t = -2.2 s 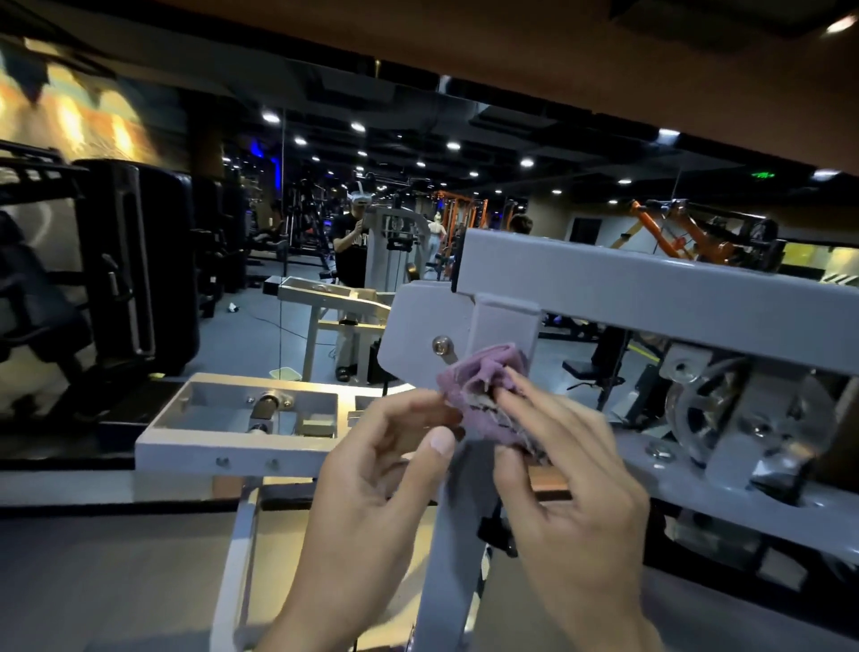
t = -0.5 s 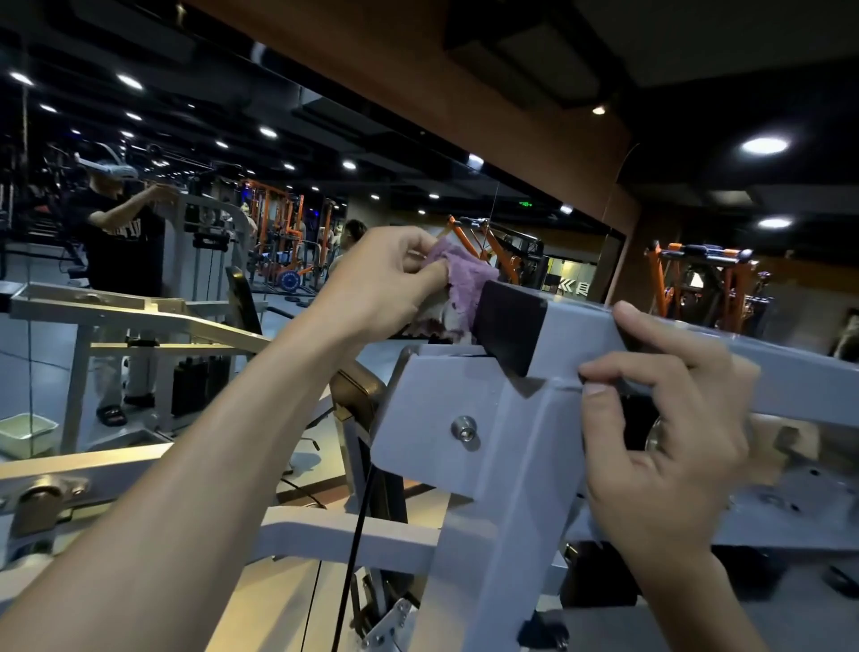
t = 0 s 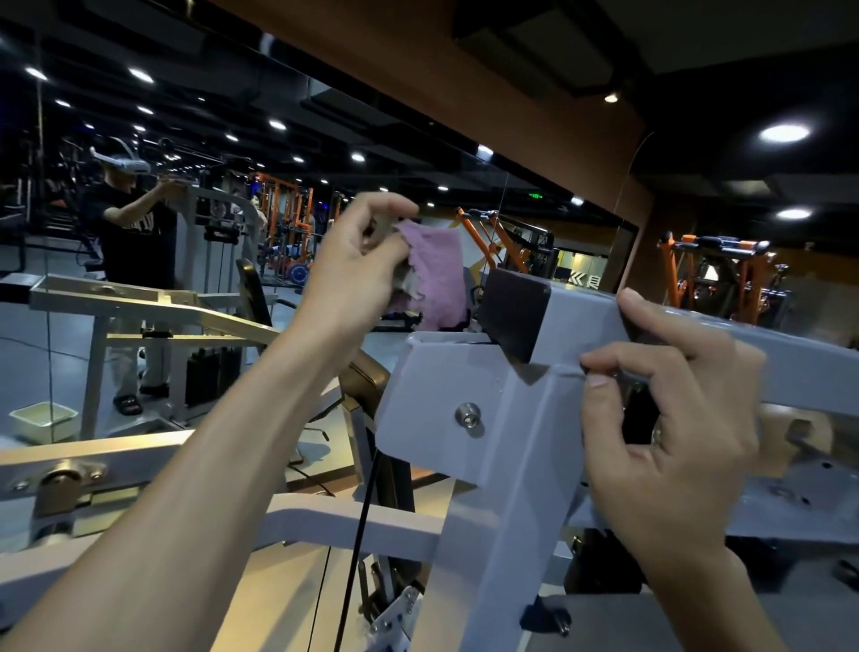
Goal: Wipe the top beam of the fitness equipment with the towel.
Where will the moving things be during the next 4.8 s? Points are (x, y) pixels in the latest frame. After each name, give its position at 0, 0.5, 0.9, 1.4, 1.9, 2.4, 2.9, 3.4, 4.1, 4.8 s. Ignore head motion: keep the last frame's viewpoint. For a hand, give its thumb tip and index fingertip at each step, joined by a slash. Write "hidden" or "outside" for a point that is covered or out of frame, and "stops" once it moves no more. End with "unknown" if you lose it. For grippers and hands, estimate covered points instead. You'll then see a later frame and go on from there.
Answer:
small purple towel: (434, 274) (334, 371) (275, 446) (269, 455) (292, 491) (311, 503) (334, 490) (356, 496) (355, 499) (324, 299)
left hand: (412, 237)/(421, 214) (319, 306)/(333, 303) (256, 365)/(259, 404) (255, 411)/(252, 439) (284, 447)/(289, 421) (292, 460)/(282, 461) (310, 437)/(317, 434) (361, 521)/(352, 408) (332, 446)/(366, 451) (305, 268)/(316, 287)
right hand: (607, 369)/(597, 360) (341, 326)/(335, 270) (284, 378)/(316, 393) (280, 444)/(295, 414) (301, 475)/(323, 462) (323, 483)/(318, 460) (356, 460)/(370, 425) (369, 456)/(383, 430) (362, 476)/(376, 410) (575, 347)/(579, 306)

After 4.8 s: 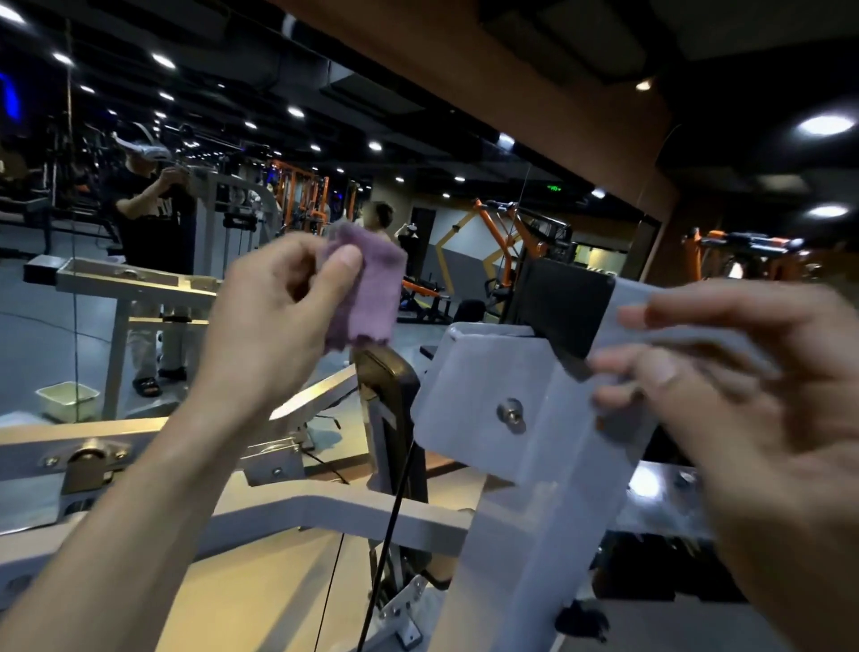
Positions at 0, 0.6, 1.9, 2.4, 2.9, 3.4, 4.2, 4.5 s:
small purple towel: (366, 285) (536, 266) (537, 257) (549, 278) (584, 323) (635, 172) (689, 189) (654, 202)
left hand: (349, 253)/(357, 273) (535, 267)/(540, 259) (551, 236)/(547, 236) (540, 274)/(547, 276) (595, 324)/(603, 310) (676, 115)/(670, 123) (683, 172)/(672, 89) (636, 134)/(622, 95)
right hand: (661, 342)/(662, 298) (660, 340)/(658, 287) (662, 339)/(657, 285) (661, 341)/(661, 284) (658, 346)/(717, 259) (767, 144)/(718, 116) (698, 160)/(658, 195) (644, 197)/(628, 214)

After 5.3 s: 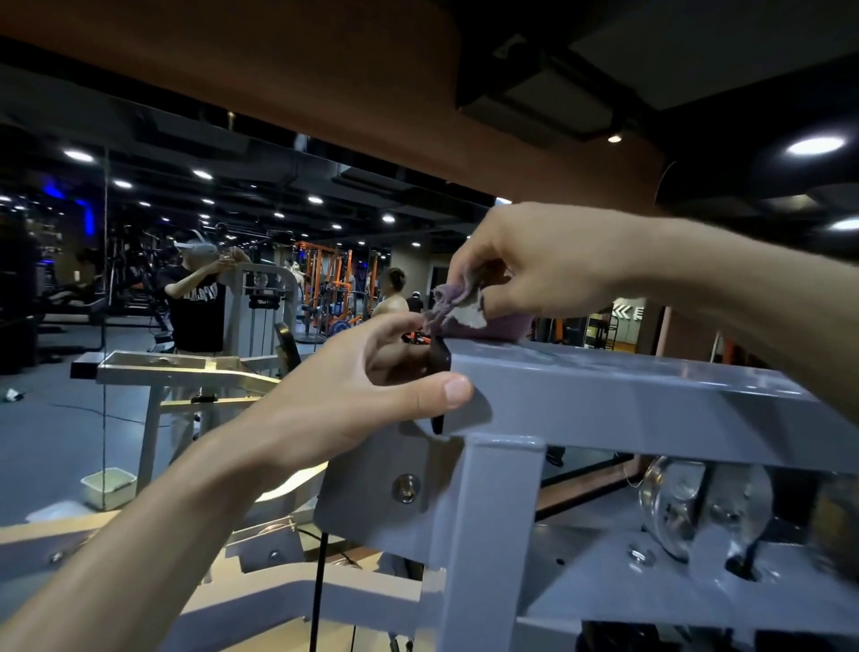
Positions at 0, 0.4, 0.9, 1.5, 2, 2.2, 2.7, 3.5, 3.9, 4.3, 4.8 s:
small purple towel: (472, 313) (465, 314) (458, 318) (457, 320) (464, 325) (472, 326) (493, 348) (524, 349) (567, 351) (453, 324) (446, 339)
left hand: (464, 400)/(450, 323) (461, 399)/(455, 333) (461, 399)/(458, 337) (465, 398)/(463, 355) (482, 399)/(472, 387) (477, 402)/(468, 402) (475, 401)/(480, 359) (456, 401)/(465, 346) (462, 402)/(453, 326) (468, 403)/(472, 349) (462, 399)/(460, 351)
right hand: (462, 308)/(446, 314) (459, 308)/(430, 309) (461, 317)/(435, 324) (439, 325)/(425, 333) (443, 337)/(440, 339) (445, 332)/(453, 338) (456, 321)/(481, 333) (479, 321)/(500, 342) (516, 330)/(534, 340) (425, 306)/(447, 323) (413, 313)/(435, 326)

